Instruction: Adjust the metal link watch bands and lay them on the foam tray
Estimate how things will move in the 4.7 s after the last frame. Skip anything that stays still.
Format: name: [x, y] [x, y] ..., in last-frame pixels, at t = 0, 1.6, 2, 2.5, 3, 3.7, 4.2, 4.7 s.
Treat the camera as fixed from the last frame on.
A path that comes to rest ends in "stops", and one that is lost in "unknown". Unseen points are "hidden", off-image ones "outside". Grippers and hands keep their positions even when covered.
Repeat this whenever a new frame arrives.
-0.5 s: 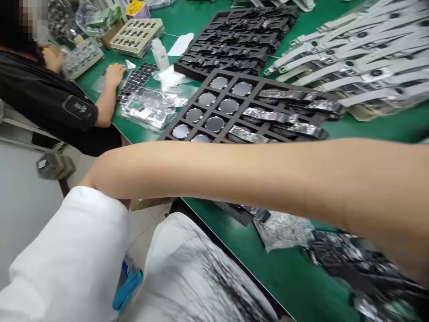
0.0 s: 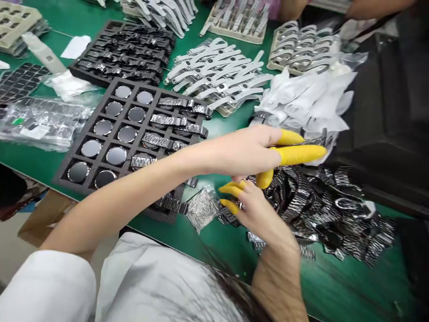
dark metal link watch band: hidden hidden [270, 169] [264, 171] [263, 174] [314, 198] [303, 204] [270, 190]
round black watch case: [105, 179] [105, 179] [105, 179] [105, 179] [105, 179] [105, 179] [105, 179] [166, 171]

